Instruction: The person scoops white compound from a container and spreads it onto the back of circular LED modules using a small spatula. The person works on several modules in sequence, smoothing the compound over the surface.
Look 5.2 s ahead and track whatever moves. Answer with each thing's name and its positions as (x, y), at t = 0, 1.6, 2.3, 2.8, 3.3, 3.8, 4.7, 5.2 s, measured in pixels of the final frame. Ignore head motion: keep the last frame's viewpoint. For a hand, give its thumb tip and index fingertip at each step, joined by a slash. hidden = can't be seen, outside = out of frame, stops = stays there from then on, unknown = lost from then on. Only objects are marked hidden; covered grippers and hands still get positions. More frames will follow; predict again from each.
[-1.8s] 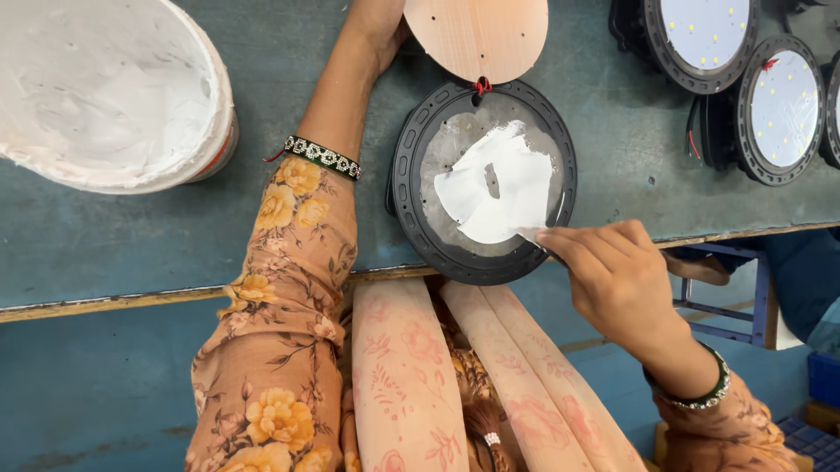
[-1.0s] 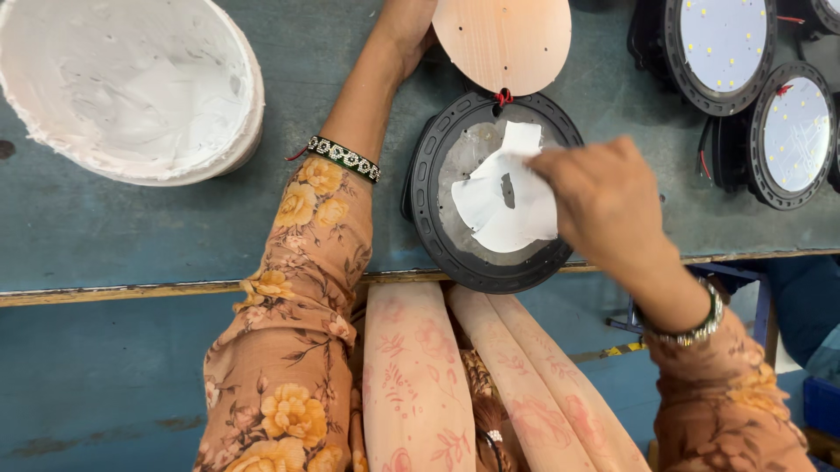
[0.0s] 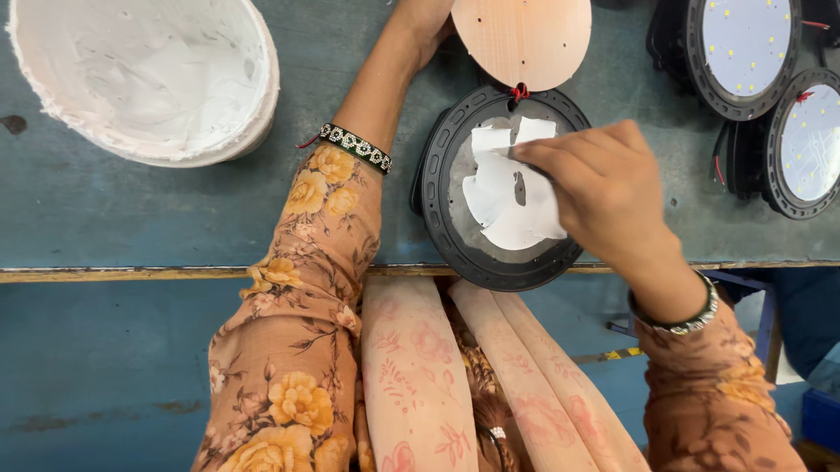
small metal spatula: (512, 152) (595, 212) (520, 23) (501, 27) (561, 54) (552, 13) (573, 81) (630, 87)
round metal-backed LED board: (522, 25) (521, 25) outside outside outside outside (524, 1) outside
right hand: (546, 165)/(527, 156) (623, 220)/(603, 215) (557, 32)/(549, 12) (527, 44)/(520, 22) (594, 82)/(570, 52) (595, 19)/(565, 28) (597, 97)/(575, 90) (662, 112)/(651, 104)

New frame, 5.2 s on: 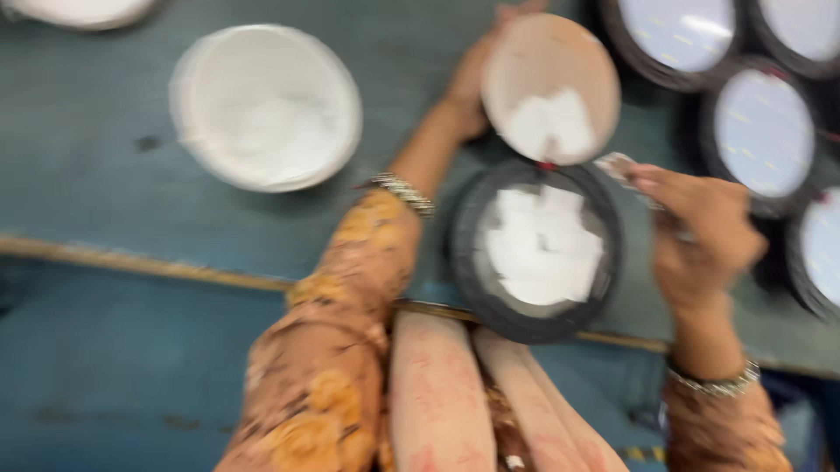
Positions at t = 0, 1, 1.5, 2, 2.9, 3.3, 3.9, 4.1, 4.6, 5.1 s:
small metal spatula: (627, 174) (274, 105) (276, 103) outside (568, 61) (557, 73) (589, 56) (569, 57) (538, 111) (563, 63)
left hand: (505, 18)/(545, 19) (509, 14)/outside (538, 52)/(529, 45) (506, 22)/(542, 36) (510, 16)/(551, 3) (507, 14)/(555, 0) (511, 15)/(556, 4) (511, 13)/(555, 3) (506, 18)/(548, 10) (508, 16)/(554, 5)
right hand: (655, 196)/(644, 189) (281, 121)/(266, 114) (278, 111)/(261, 101) outside (589, 86)/(572, 65) (574, 99)/(556, 83) (628, 79)/(613, 63) (600, 68)/(582, 57) (561, 132)/(543, 118) (606, 72)/(587, 65)

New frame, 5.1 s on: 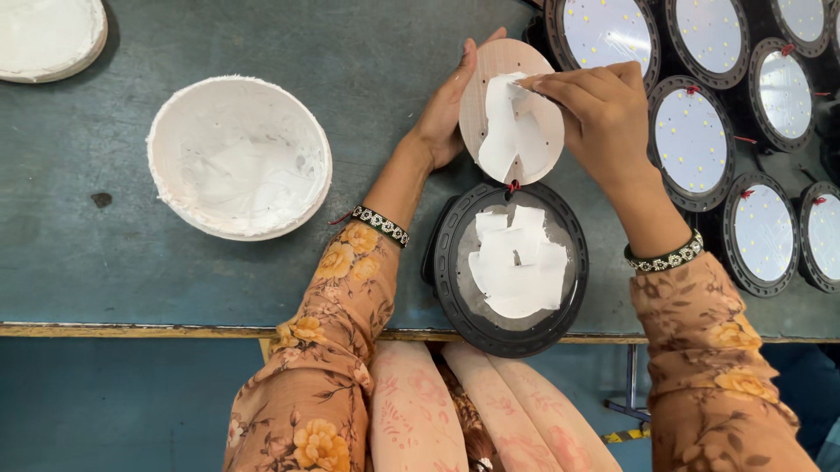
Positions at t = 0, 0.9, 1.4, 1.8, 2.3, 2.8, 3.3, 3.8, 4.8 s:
small metal spatula: (521, 87) (510, 85) (525, 89) (535, 123) (554, 111) (529, 140) (220, 185) (254, 126) (261, 72)
round metal-backed LED board: (512, 111) (513, 112) (513, 113) (514, 113) (517, 113) (509, 115) (511, 90) (518, 89) (533, 86)
left hand: (466, 44)/(507, 31) (466, 45)/(508, 32) (466, 48)/(508, 33) (465, 47)/(507, 33) (467, 45)/(510, 31) (461, 49)/(502, 35) (529, 92)/(538, 37) (487, 56)/(489, 25) (499, 16)/(530, 33)
right hand: (561, 94)/(544, 89) (536, 111)/(521, 96) (566, 114)/(552, 102) (570, 126)/(544, 115) (588, 122)/(569, 115) (557, 158)/(542, 143) (250, 177)/(231, 155) (244, 147)/(249, 133) (267, 70)/(250, 64)

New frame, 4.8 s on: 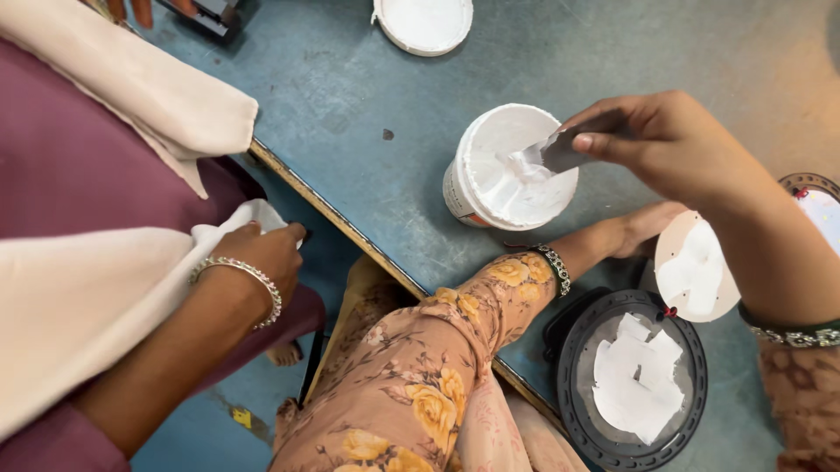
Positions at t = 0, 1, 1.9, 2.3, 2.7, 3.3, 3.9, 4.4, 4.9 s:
small metal spatula: (572, 144) (618, 146) (633, 193) (814, 111) (796, 263) (767, 236) (777, 247) (788, 239) (754, 235)
round metal-backed LED board: (698, 265) (694, 259) (700, 251) (698, 266) (711, 264) (712, 266) (715, 267) (726, 273) (716, 271)
left hand: (697, 202)/(716, 226) (668, 218)/(682, 227) (676, 187)/(702, 205) (689, 200)/(715, 218) (708, 195)/(735, 208) (712, 180)/(737, 205) (710, 189)/(737, 230) (720, 200)/(756, 228) (715, 197)/(758, 225)
right hand: (583, 145)/(566, 137) (628, 140)/(610, 134) (647, 179)/(633, 169) outside (805, 275)/(805, 259) (781, 240)/(783, 227) (789, 251)/(802, 266) (800, 238)/(802, 246) (773, 223)/(773, 225)

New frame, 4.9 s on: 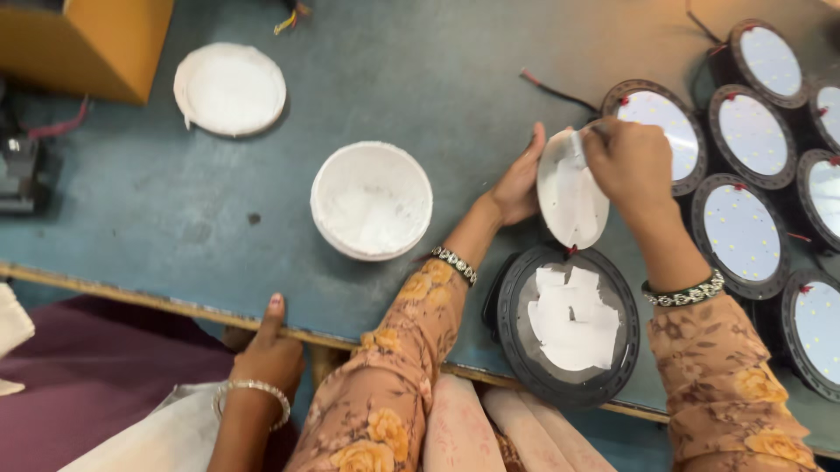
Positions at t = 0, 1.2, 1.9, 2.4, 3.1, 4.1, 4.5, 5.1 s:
small metal spatula: (579, 147) (597, 147) (552, 152) (557, 172) (535, 189) (568, 186) (554, 180) (551, 239)
left hand: (537, 127)/(585, 131) (525, 120)/(580, 127) (527, 120)/(584, 137) (522, 126)/(569, 129) (524, 127)/(573, 128) (530, 130)/(570, 126) (529, 130)/(569, 128) (531, 134)/(568, 133)
right hand: (585, 131)/(589, 130) (596, 141)/(598, 132) (562, 160)/(559, 147) (573, 177)/(570, 164) (539, 209)/(530, 193) (579, 199)/(570, 191) (562, 190)/(556, 179) (576, 253)/(559, 241)

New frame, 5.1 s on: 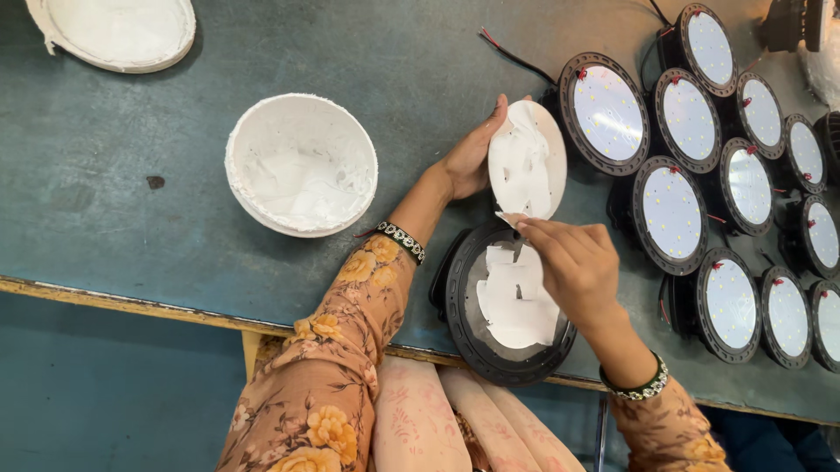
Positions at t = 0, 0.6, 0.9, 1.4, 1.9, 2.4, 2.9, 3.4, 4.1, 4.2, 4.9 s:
small metal spatula: (516, 222) (567, 217) (595, 159) (567, 150) (627, 128) (559, 164) (578, 175) (589, 207) (559, 240) (562, 240) (578, 139)
left hand: (500, 100)/(535, 103) (500, 102)/(535, 105) (504, 102)/(538, 107) (505, 102)/(544, 106) (507, 105)/(542, 110) (504, 109)/(535, 115) stops
right hand: (539, 238)/(525, 225) (583, 233)/(565, 215) (603, 165)/(604, 149) (598, 172)/(578, 161) (643, 150)/(632, 138) (591, 183)/(571, 172) (605, 188)/(589, 179) (607, 221)/(595, 208) (578, 266)/(566, 244) (579, 264)/(566, 246) (586, 146)/(586, 129)

